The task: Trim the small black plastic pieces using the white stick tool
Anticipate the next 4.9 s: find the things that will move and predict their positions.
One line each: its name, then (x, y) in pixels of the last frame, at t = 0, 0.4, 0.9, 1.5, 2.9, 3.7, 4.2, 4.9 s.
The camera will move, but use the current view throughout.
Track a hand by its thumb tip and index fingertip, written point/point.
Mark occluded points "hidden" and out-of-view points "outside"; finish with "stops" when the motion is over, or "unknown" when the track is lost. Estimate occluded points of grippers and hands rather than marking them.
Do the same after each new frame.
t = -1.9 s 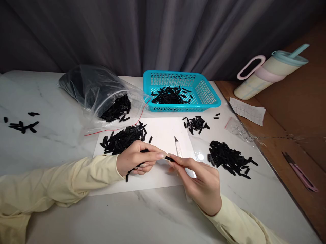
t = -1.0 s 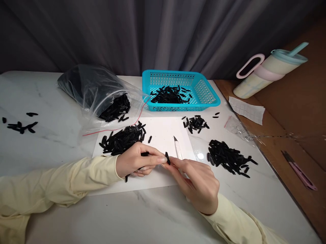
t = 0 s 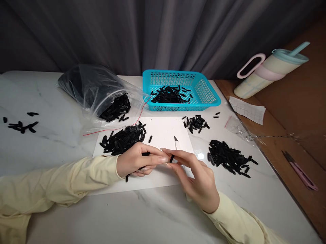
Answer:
small black plastic piece: (172, 159) (167, 157) (167, 157) (166, 156) (163, 157) (165, 157) (165, 157) (164, 151)
white stick craft knife: (182, 167) (182, 167) (185, 171) (178, 128) (244, 133) (242, 148) (241, 151) (209, 191)
handful of black plastic pieces: (145, 159) (146, 158) (142, 169) (141, 167) (136, 169) (138, 170) (138, 169) (140, 163)
left hand: (166, 159)/(168, 164) (169, 161)/(168, 167) (165, 157)/(161, 170) (162, 156)/(153, 166) (161, 158)/(146, 166) (163, 159)/(151, 168) (162, 158)/(150, 169) (162, 151)/(152, 162)
right hand: (171, 162)/(169, 154) (165, 168)/(169, 159) (183, 153)/(178, 138) (192, 138)/(192, 132) (187, 151)/(196, 152) (182, 157)/(209, 165) (180, 158)/(203, 167) (177, 163)/(175, 170)

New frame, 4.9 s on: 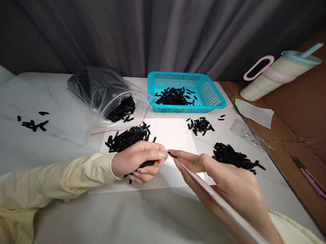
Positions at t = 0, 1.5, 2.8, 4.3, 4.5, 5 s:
small black plastic piece: (169, 153) (170, 157) (170, 161) (169, 154) (168, 150) (169, 151)
white stick craft knife: (214, 195) (250, 141) (252, 150) (231, 194) (204, 201) (253, 162)
left hand: (167, 153)/(157, 163) (167, 158)/(158, 169) (165, 161)/(158, 174) (166, 156)/(161, 170) (165, 151)/(162, 164) (165, 151)/(159, 164)
right hand: (182, 165)/(179, 172) (185, 154)/(203, 164) (184, 163)/(209, 170) (184, 165)/(193, 180) (182, 166)/(182, 177) (185, 151)/(205, 168)

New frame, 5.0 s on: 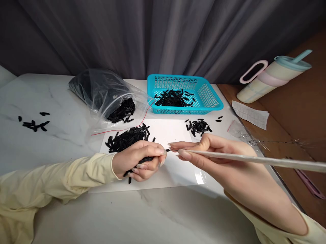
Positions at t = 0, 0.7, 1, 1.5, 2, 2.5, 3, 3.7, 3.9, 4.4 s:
small black plastic piece: (168, 150) (167, 124) hidden hidden hidden hidden hidden hidden hidden hidden
white stick craft knife: (244, 159) (213, 165) (180, 171) (186, 149) stops
handful of black plastic pieces: (145, 161) (154, 125) (155, 132) (156, 145) (157, 157) (155, 161) (155, 158) (153, 149) stops
left hand: (164, 151)/(158, 163) (168, 125)/(161, 131) (176, 92)/(172, 91) (188, 147)/(182, 145) (175, 142)/(179, 147) (173, 142)/(179, 153) (174, 144)/(170, 155) (171, 149)/(163, 157) (171, 149)/(163, 158) (170, 148)/(163, 160)
right hand: (183, 149)/(201, 166) (189, 145)/(188, 150) (182, 153)/(169, 148) (167, 154)/(168, 152) (160, 159)/(170, 165) (162, 160)/(164, 161) (174, 164)/(175, 172) (172, 160)/(172, 162) (173, 159)/(172, 161) (174, 158)/(171, 159)

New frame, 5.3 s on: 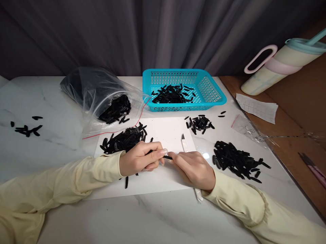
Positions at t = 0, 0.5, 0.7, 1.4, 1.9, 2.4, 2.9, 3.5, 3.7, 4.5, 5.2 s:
small black plastic piece: (168, 157) (170, 158) (170, 158) (169, 157) (170, 156) (171, 155) (171, 154) (172, 151) (172, 149) (170, 150) (169, 147)
left hand: (168, 151)/(161, 163) (169, 154)/(160, 161) (168, 153)/(160, 161) (166, 152)/(162, 158) (165, 153)/(166, 156) (166, 154)/(167, 156) (166, 150)/(169, 154) (165, 149)/(171, 148) (167, 148)/(170, 149) (168, 150)/(170, 150) (165, 149)/(169, 148)
right hand: (172, 160)/(167, 157) (172, 163)/(168, 159) (171, 161)/(168, 160) (172, 160)/(168, 159) (171, 159)/(169, 158) (172, 159)/(171, 158) (175, 157)/(172, 157) (176, 155)/(173, 155) (175, 154)/(173, 155) (171, 155)/(172, 153) (176, 150)/(172, 151)

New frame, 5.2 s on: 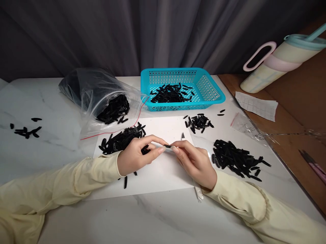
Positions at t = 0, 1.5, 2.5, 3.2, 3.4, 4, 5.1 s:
white stick craft knife: (190, 167) (190, 167) (190, 167) (190, 167) (190, 167) (190, 167) (187, 173)
handful of black plastic pieces: (145, 150) (145, 150) (144, 153) (144, 152) (144, 152) (145, 151) (144, 142)
left hand: (163, 149)/(167, 147) (162, 149)/(168, 147) (161, 150)/(167, 146) (161, 149)/(167, 146) (161, 149)/(167, 146) (162, 150)/(167, 141) (163, 139)/(160, 146)
right hand: (175, 150)/(171, 151) (176, 144)/(175, 151) (174, 146)/(171, 150) (171, 150)/(170, 148) (171, 150)/(169, 149) (171, 151)/(171, 151) (184, 158)/(174, 134)

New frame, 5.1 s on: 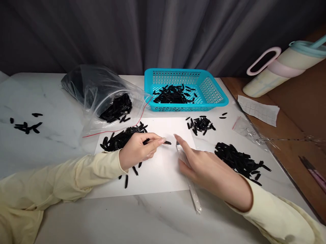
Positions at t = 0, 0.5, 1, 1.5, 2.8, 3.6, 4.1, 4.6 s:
white stick craft knife: (188, 175) (198, 144) (223, 140) (216, 134) (224, 180) (196, 185) (203, 184) (221, 183)
right hand: (185, 160)/(176, 135) (214, 131)/(213, 131) (184, 148)/(188, 147) (181, 146)/(186, 147) (175, 149)/(178, 159) (175, 152)/(174, 159) (177, 149)/(177, 159) (175, 149)/(180, 160)

